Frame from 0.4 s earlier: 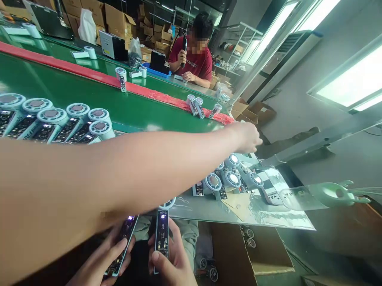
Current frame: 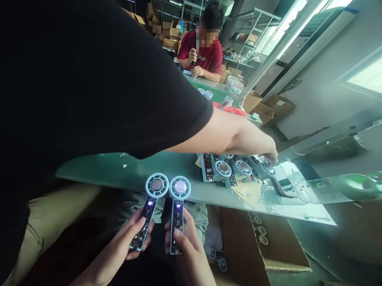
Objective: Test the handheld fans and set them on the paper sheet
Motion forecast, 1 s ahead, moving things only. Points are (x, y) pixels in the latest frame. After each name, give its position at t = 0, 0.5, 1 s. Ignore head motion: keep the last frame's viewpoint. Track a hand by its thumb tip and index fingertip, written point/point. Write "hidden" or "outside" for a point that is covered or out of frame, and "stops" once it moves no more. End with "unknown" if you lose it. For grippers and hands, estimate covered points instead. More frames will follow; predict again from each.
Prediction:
left hand: (147, 216)/(155, 216) (147, 225)/(154, 222) (147, 226)/(154, 215)
right hand: (178, 227)/(178, 207) (176, 232)/(177, 212) (176, 229)/(172, 215)

